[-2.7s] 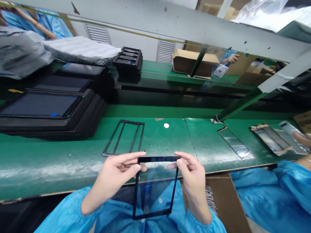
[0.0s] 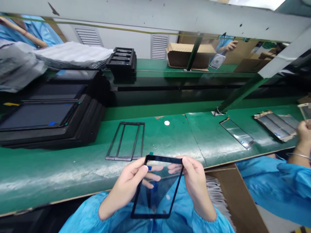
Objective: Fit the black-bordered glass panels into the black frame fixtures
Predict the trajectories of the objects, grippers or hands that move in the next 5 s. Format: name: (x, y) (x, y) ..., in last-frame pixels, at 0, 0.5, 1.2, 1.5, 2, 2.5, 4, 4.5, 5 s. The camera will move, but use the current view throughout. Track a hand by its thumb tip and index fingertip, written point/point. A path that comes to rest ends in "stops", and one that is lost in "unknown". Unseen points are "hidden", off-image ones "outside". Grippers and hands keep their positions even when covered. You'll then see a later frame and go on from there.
black-bordered glass panel with frame: (158, 187) (154, 191) (156, 191) (164, 195) (163, 173) (156, 175) (53, 92) stops
black-bordered glass panel: (237, 133) (237, 133) (237, 133) (237, 133) (237, 133) (237, 133) hidden (186, 160) (179, 165)
black rectangular frame: (123, 140) (123, 140) (123, 140) (123, 140) (123, 140) (123, 140) (123, 140) (123, 140) (127, 148)
left hand: (149, 163)/(154, 160) (148, 164)/(153, 164) (159, 162)/(159, 171) (158, 176)/(167, 164) (141, 158)/(142, 150) (139, 159)/(137, 142) (67, 99)/(61, 97) (119, 122)/(117, 119) (117, 130)/(119, 122)
right hand: (181, 156)/(172, 160) (180, 158)/(171, 163) (164, 171)/(157, 176) (166, 165)/(161, 169) (189, 157)/(185, 155) (186, 159)/(183, 158) unknown

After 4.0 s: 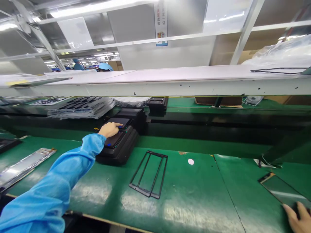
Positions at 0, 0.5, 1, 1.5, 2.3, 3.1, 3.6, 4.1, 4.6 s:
black-bordered glass panel: hidden (217, 224) (205, 224) (180, 227) (178, 222) (176, 222) (175, 220) outside outside
black rectangular frame: (147, 173) (147, 173) (151, 180) (167, 208) (169, 216) (177, 222) (177, 222) outside outside
left hand: (123, 128)/(121, 126) (148, 150)/(148, 147) (147, 159)/(149, 151) (158, 190)/(161, 177) (162, 195)/(164, 178) (162, 193)/(164, 177) (163, 193)/(164, 178) (165, 209)/(169, 193) (171, 230)/(185, 204)

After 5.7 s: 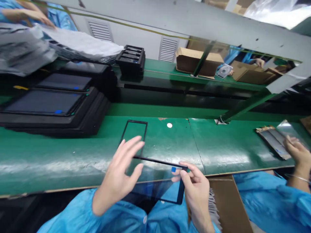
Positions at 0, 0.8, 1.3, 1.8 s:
black-bordered glass panel: (155, 181) (151, 189) (158, 189) (158, 178)
black rectangular frame: (155, 181) (151, 189) (158, 189) (158, 178)
left hand: (142, 162)/(144, 145) (150, 163)/(154, 159) (151, 169)/(154, 155) (141, 159)/(139, 151)
right hand: (179, 168)/(177, 163) (177, 161)/(167, 162) (171, 164)/(163, 169) (191, 164)/(184, 157)

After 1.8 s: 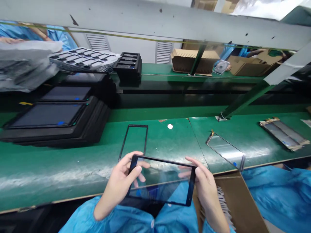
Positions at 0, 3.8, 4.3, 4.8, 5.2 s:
black rectangular frame: (134, 143) (134, 143) (134, 143) (134, 143) (150, 149)
black-bordered glass panel: (225, 151) hidden hidden (212, 153) (203, 169)
black foam sheet: hidden (36, 135) (48, 116) (38, 112) (38, 112)
left hand: (143, 163)/(140, 154) (3, 84)/(1, 84) (42, 60)/(34, 52) (132, 126)/(131, 123) (143, 132)/(144, 127)

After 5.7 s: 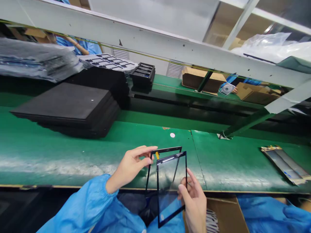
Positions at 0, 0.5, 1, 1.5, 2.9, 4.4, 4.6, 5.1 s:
black rectangular frame: (163, 178) (163, 181) (165, 182) (164, 185) (157, 185) (152, 198) (157, 196) (159, 184)
black-bordered glass panel: (172, 188) (167, 182) (165, 182) (164, 184) (159, 184) (155, 196) (159, 195) (161, 183)
left hand: (153, 159)/(158, 149) (153, 162)/(156, 150) (153, 161)/(155, 148) (153, 161)/(154, 150) (146, 163)/(143, 155) (151, 170)/(156, 169) (158, 188)/(165, 167) (149, 163)/(146, 156)
right hand: (180, 182)/(186, 170) (175, 181)/(184, 167) (174, 181)/(182, 167) (175, 182)/(180, 169) (190, 172)/(181, 183) (183, 170)/(171, 181) (165, 175)/(164, 178) (188, 177)/(186, 171)

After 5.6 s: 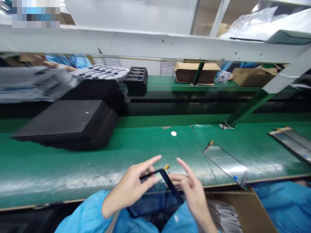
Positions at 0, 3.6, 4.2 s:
black rectangular frame: (155, 196) (56, 117) (56, 117)
black-bordered glass panel: (155, 196) (56, 117) (56, 117)
bundle of white-wrapped frames: hidden (179, 149) (160, 141)
stack of white-wrapped frames: hidden (176, 158) (169, 171)
left hand: (154, 176)/(159, 156) (174, 146)/(169, 135) (149, 140)/(144, 130)
right hand: (181, 179)/(178, 162) (196, 155)/(198, 146) (173, 146)/(178, 132)

